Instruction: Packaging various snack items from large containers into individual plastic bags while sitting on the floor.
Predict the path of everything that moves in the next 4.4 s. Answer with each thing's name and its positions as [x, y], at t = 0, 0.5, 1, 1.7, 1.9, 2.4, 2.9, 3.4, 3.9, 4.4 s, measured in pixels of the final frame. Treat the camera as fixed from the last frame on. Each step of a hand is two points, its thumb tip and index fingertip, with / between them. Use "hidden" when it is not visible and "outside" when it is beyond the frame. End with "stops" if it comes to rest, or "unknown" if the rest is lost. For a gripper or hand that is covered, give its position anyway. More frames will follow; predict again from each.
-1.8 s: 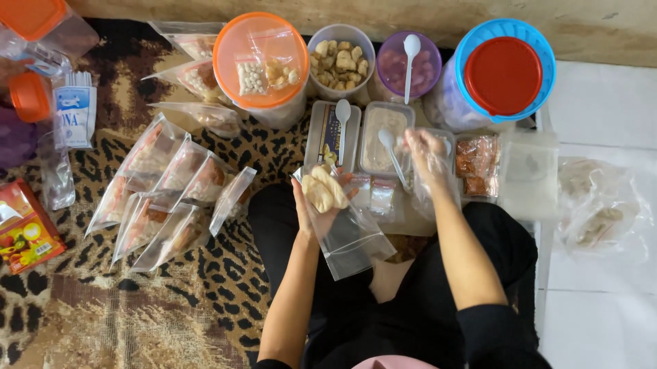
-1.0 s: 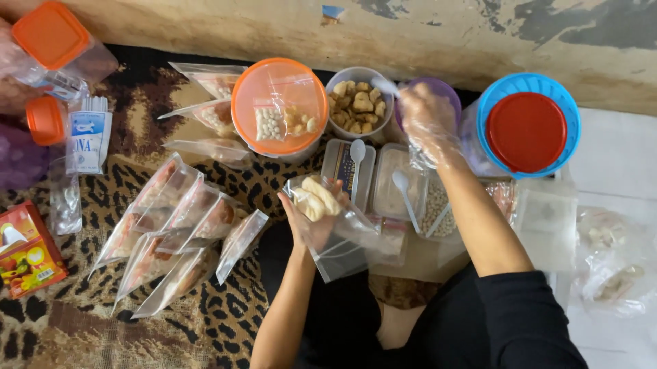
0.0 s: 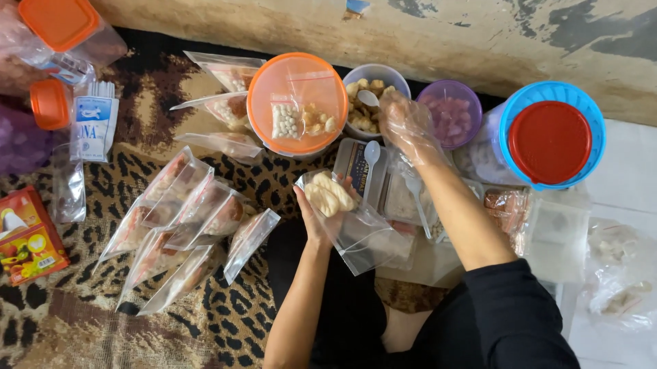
white plastic spoon: [381, 105] [367, 113] [399, 135] [409, 279] [389, 273] [388, 283] [399, 264] [454, 189] [422, 131] [400, 90]
left hand: [291, 188]/[327, 172] [291, 188]/[328, 171] [289, 191]/[322, 175] [295, 199]/[324, 194] [296, 200]/[327, 196] [291, 198]/[330, 187] [305, 195]/[333, 187] [288, 200]/[328, 189] [290, 188]/[324, 175] [293, 186]/[327, 173]
right hand: [382, 111]/[384, 101] [367, 116]/[363, 117] [408, 148]/[399, 136] [417, 278]/[412, 275] [406, 275]/[400, 278] [407, 275]/[401, 280] [406, 265]/[404, 261] [457, 196]/[453, 181] [385, 112]/[388, 118] [415, 93]/[412, 90]

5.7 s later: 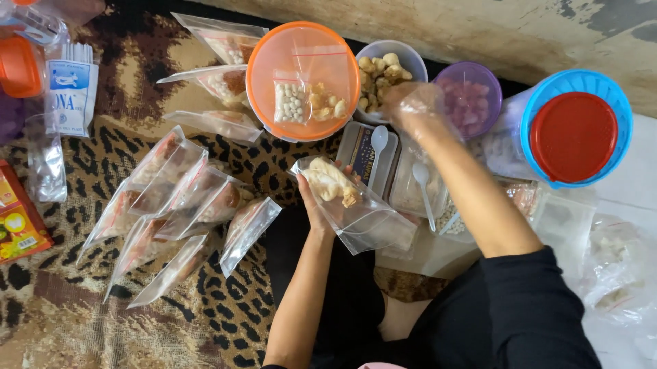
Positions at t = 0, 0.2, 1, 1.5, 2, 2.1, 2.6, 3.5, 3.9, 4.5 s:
white plastic spoon: [395, 98] [391, 102] [423, 66] [393, 73] [402, 87] [411, 60] [405, 71] [399, 103] [399, 111] [458, 193]
right hand: [400, 110]/[397, 109] [408, 104]/[407, 103] [438, 62]/[437, 77] [419, 76]/[400, 71] [432, 84]/[425, 93] [448, 60]/[420, 57] [422, 73]/[408, 72] [391, 97]/[389, 95] [408, 113]/[400, 110] [470, 201]/[463, 191]

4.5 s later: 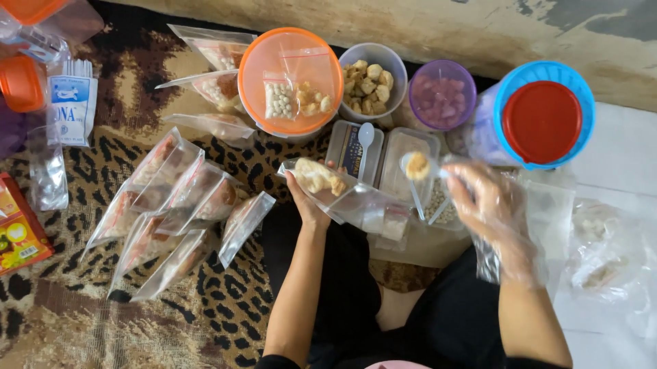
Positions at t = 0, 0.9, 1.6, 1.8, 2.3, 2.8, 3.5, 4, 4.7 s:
clear zip bag with pale snacks: [337, 191] [373, 261] [384, 277] [384, 277] [388, 287] [389, 288] [384, 274] [394, 276] [380, 283]
white plastic spoon: [437, 172] [407, 313] [429, 348] [418, 330] [429, 342] [435, 343] [422, 325] [432, 323] [429, 328]
left hand: [284, 174]/[319, 161] [333, 239]/[370, 225] [338, 246]/[374, 234] [341, 243]/[376, 231] [348, 256]/[379, 240] [345, 258]/[377, 247] [350, 246]/[372, 228] [364, 248]/[391, 230] [336, 249]/[375, 235]
right hand: [449, 178]/[443, 170] [412, 318]/[416, 322] [446, 359]/[440, 353] [433, 348]/[425, 338] [453, 356]/[435, 349] [461, 360]/[445, 355] [451, 356]/[432, 346] [448, 354]/[436, 338] [454, 357]/[440, 338]

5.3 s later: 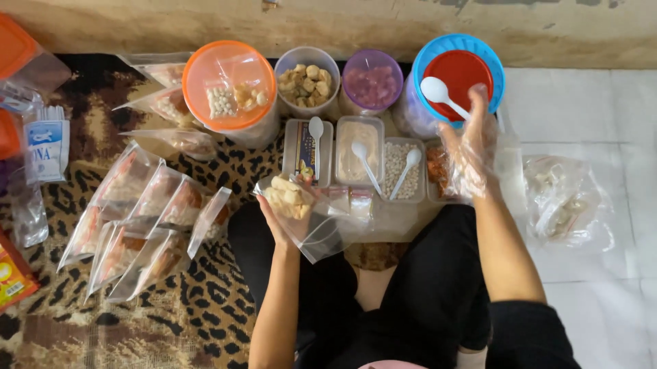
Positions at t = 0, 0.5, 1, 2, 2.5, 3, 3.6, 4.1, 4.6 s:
clear zip bag with pale snacks: [301, 214] [310, 213] [313, 214] [317, 210] [315, 210] [310, 212] [354, 258] [361, 267] [366, 267]
white plastic spoon: [452, 104] [462, 97] [317, 136] [318, 99] [309, 78] [315, 84] stops
round red lid: [456, 82] [462, 79] [321, 90] [310, 87] stops
left hand: [255, 193]/[284, 173] [260, 191]/[288, 170] [262, 192]/[284, 171] [270, 189]/[280, 172] [269, 190]/[279, 173] [261, 189]/[289, 171] [313, 232]/[335, 215] [321, 237]/[346, 223] [329, 237]/[356, 222]
right hand: [442, 122]/[474, 86] [467, 112]/[477, 101] [329, 107]/[329, 113] [320, 90]/[330, 87] [325, 83]/[321, 63] [367, 237]/[352, 244] [366, 293]/[356, 270] stops

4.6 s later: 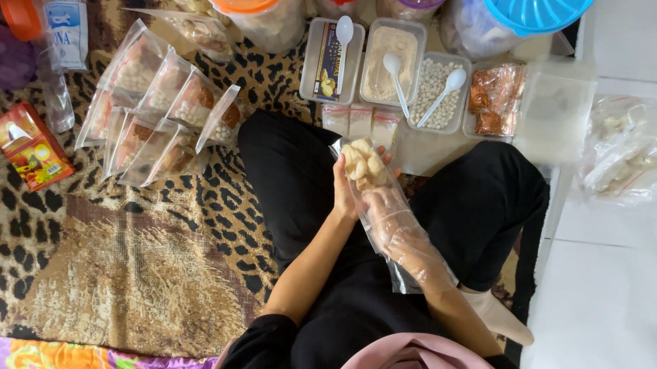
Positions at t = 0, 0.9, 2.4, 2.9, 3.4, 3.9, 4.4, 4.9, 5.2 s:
clear zip bag with pale snacks: [375, 191] [367, 187] [389, 194] [411, 196] [398, 150] [390, 155] [352, 127] [345, 126] [336, 117]
left hand: [340, 153]/[372, 143] [331, 152]/[366, 139] [341, 145]/[364, 138] [375, 156]/[378, 154] [346, 145]/[350, 140] [338, 146]/[379, 148] [314, 138]/[353, 133] [307, 135]/[342, 126] [298, 133]/[336, 121]
right hand: [371, 217]/[363, 193] [367, 218]/[352, 193] [391, 208]/[377, 179] [422, 212]/[391, 192] [445, 174]/[437, 155] [430, 153]/[442, 163] [456, 23]/[457, 20] outside outside

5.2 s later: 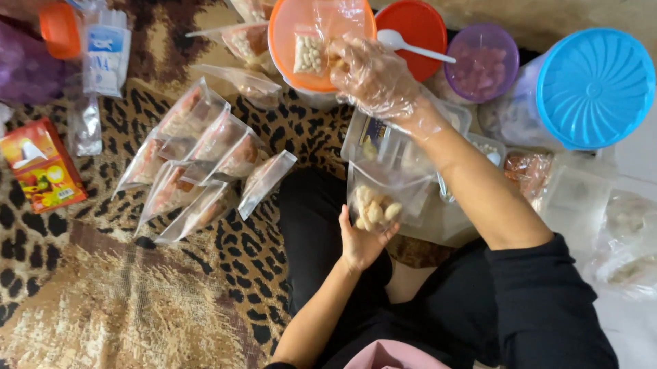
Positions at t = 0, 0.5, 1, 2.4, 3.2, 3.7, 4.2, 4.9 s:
clear zip bag with pale snacks: [385, 195] [365, 194] [361, 188] [355, 188] [362, 186] [361, 188] [365, 189] [372, 191]
round orange lid: [321, 37] [321, 37] [321, 36] [319, 30] [320, 24] [460, 30] [612, 90] [592, 83]
small packet of white balls: [308, 52] [308, 52] [308, 52] [308, 41] [312, 20] [454, 40] [601, 96] [581, 91]
small packet of golden snacks: [339, 36] [339, 36] [339, 36] [344, 24] [343, 3] [476, 2] [641, 86] [621, 79]
left hand: [345, 205]/[383, 197] [339, 205]/[380, 200] [324, 196]/[360, 185] [318, 192]/[356, 187] [322, 192]/[359, 188] [324, 193]/[360, 188] [332, 198]/[368, 190] [328, 197]/[368, 188]
right hand: [340, 67]/[344, 70] [341, 79]/[348, 82] [296, 105]/[290, 46] [301, 70]/[306, 69] [286, 46]/[303, 56] [420, 68]/[427, 80] [547, 132]/[576, 120] [313, 44]/[302, 35]

